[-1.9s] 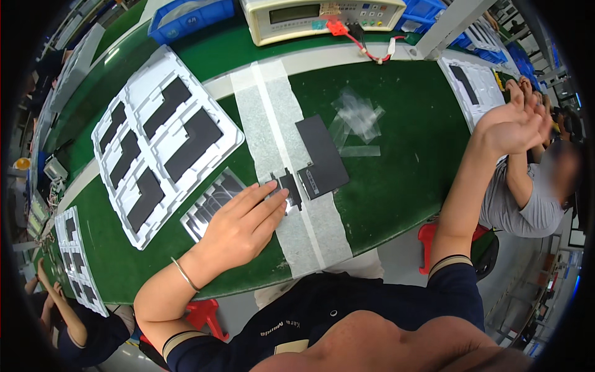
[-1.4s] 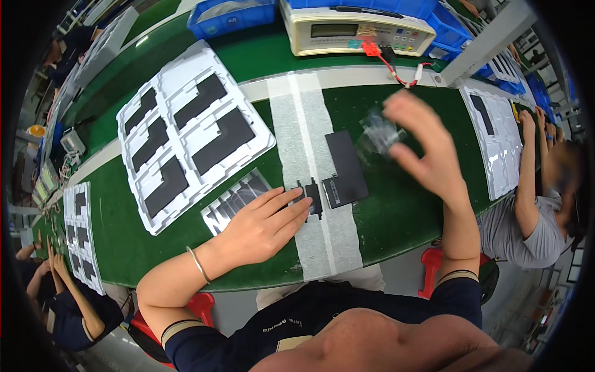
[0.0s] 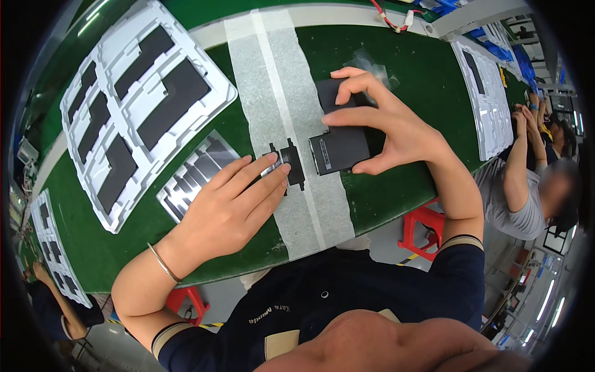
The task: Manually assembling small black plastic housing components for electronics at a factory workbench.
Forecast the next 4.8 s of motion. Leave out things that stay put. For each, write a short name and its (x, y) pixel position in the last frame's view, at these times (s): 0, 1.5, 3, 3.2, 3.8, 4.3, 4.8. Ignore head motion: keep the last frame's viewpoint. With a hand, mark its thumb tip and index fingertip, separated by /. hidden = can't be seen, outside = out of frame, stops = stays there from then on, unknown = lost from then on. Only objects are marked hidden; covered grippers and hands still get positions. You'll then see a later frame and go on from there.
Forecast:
black L-shaped battery pack: (341, 130) (341, 147) (336, 146) (334, 143) (335, 141) (346, 154) (358, 238)
small black tabbed cover piece: (290, 166) (304, 192) (303, 190) (303, 190) (302, 184) (295, 185) (309, 228)
left hand: (263, 203)/(278, 183) (280, 225)/(286, 216) (282, 226)/(286, 216) (277, 225)/(286, 215) (276, 221)/(287, 206) (289, 256)/(310, 247) (317, 234)/(312, 211)
right hand: (361, 163)/(330, 121) (357, 194)/(335, 173) (355, 194)/(332, 170) (355, 192)/(332, 167) (358, 192)/(333, 163) (354, 158)/(316, 146) (372, 224)/(382, 203)

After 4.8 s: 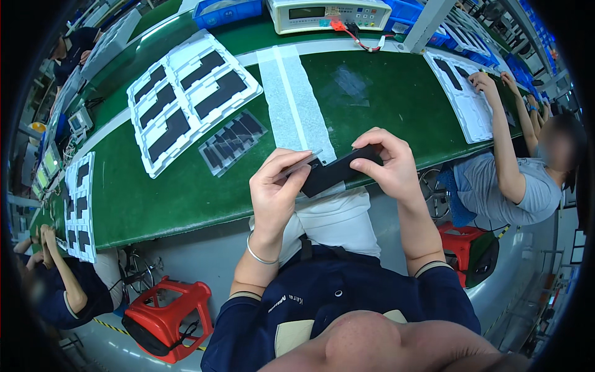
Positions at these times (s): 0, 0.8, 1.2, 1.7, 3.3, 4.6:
black L-shaped battery pack: (340, 171) (323, 170) stops
left hand: (309, 169)/(304, 149) (312, 170)/(305, 163) (307, 173)/(303, 165) (302, 171)/(297, 164) (305, 178)/(303, 169) (304, 179)/(302, 170)
right hand: (352, 164)/(356, 145) (376, 118)/(387, 116) (361, 130)/(362, 121) (354, 132)/(353, 125) (356, 137)/(356, 129) (360, 132)/(362, 126)

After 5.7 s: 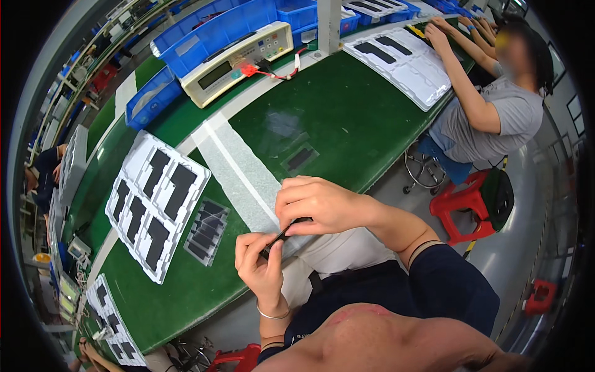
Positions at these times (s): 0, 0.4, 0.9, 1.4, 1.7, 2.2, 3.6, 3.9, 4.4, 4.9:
black L-shaped battery pack: (286, 230) (283, 229) (280, 228) (281, 229) (280, 228) (277, 230) (279, 224) (282, 226) (281, 211) (282, 222)
small black tabbed cover piece: (275, 241) (272, 238) (270, 236) (272, 237) (270, 236) (268, 236) (269, 225) (270, 229) (264, 213) (272, 222)
left hand: (281, 241)/(272, 235) (273, 241)/(269, 237) (270, 240)/(267, 235) (273, 242)/(269, 237) (270, 243)/(266, 236) (268, 241)/(264, 237) (265, 234)/(254, 229) (269, 232)/(262, 234) (327, 232)/(257, 216) (269, 235)/(262, 230)
right hand: (292, 235)/(290, 227) (289, 230)/(290, 222) (287, 230)/(285, 223) (286, 235)/(286, 226) (285, 234)/(286, 225) (282, 237)/(279, 226) (279, 227)/(279, 217) (281, 228)/(283, 219) (278, 215)/(275, 206) (282, 227)/(281, 214)

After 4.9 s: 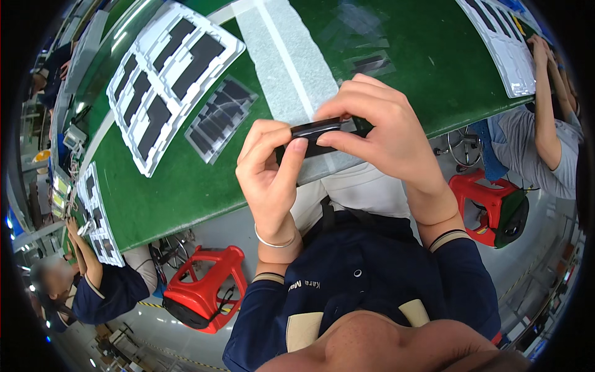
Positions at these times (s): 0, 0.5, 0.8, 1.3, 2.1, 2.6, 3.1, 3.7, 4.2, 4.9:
black L-shaped battery pack: (327, 132) (343, 142) (367, 131) (409, 97) (332, 127) (338, 145) (349, 154) (338, 161) (345, 167) (353, 151)
small black tabbed cover piece: (314, 127) (317, 145) (348, 146) (385, 109) (299, 129) (304, 145) (317, 152) (304, 161) (316, 172) (325, 149)
left hand: (302, 142)/(297, 133) (322, 160)/(320, 140) (348, 149)/(354, 128) (386, 113)/(391, 95) (308, 136)/(297, 138) (313, 151)/(303, 153) (327, 156)/(320, 153) (318, 165)/(312, 161) (317, 172)/(322, 163) (330, 157)/(323, 152)
right hand: (327, 139)/(331, 122) (349, 137)/(358, 134) (374, 134)/(388, 136) (457, 162)/(487, 95) (451, 69)/(480, 44) (450, 65)/(442, 60) unknown

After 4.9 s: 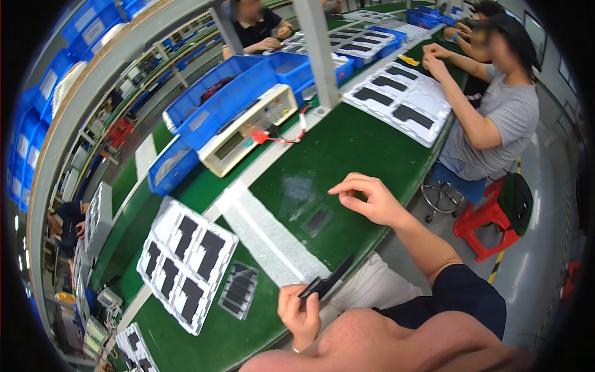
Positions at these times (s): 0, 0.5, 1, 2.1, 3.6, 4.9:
black L-shaped battery pack: (328, 281) (315, 286) (309, 293) (307, 296) (301, 279) (302, 297)
small black tabbed cover piece: (310, 288) (298, 288) (296, 292) (296, 296) hidden (272, 305)
left hand: (315, 292)/(309, 291) (307, 293)/(304, 294) (305, 296)/(303, 295) (305, 299)/(303, 298) (246, 267)/(245, 265) (278, 305)/(276, 304)
right hand: (341, 200)/(333, 193) (436, 300)/(399, 319) (427, 289)/(392, 304) (423, 283)/(383, 304) (467, 230)/(445, 218) (367, 195)/(386, 190)

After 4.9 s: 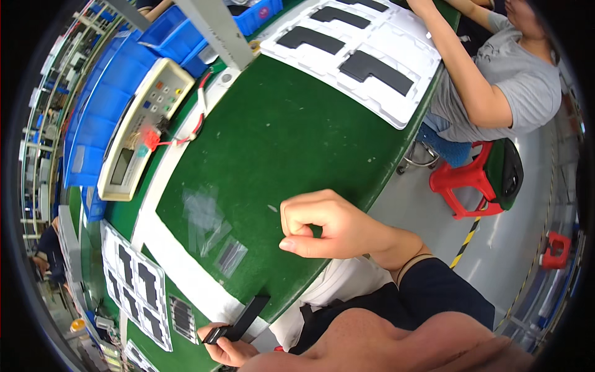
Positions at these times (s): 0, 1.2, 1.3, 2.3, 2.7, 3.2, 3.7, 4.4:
black L-shaped battery pack: (244, 321) (237, 300) (239, 304) (232, 304) (230, 305) (232, 317) (235, 318) (240, 314)
small black tabbed cover piece: (216, 335) (211, 299) (211, 302) (206, 310) (202, 311) (204, 329) (211, 332) (217, 314)
left hand: (219, 339)/(221, 330) (213, 304)/(219, 307) (214, 306)/(221, 310) (210, 316)/(219, 320) (203, 320)/(212, 314) (204, 337)/(203, 322) (212, 332)/(211, 323) (223, 320)/(226, 320)
right hand: (286, 244)/(318, 234) outside outside (248, 217)/(248, 212) (244, 230)/(245, 226) (247, 273)/(251, 269) (243, 263)/(243, 257) (249, 241)/(253, 236)

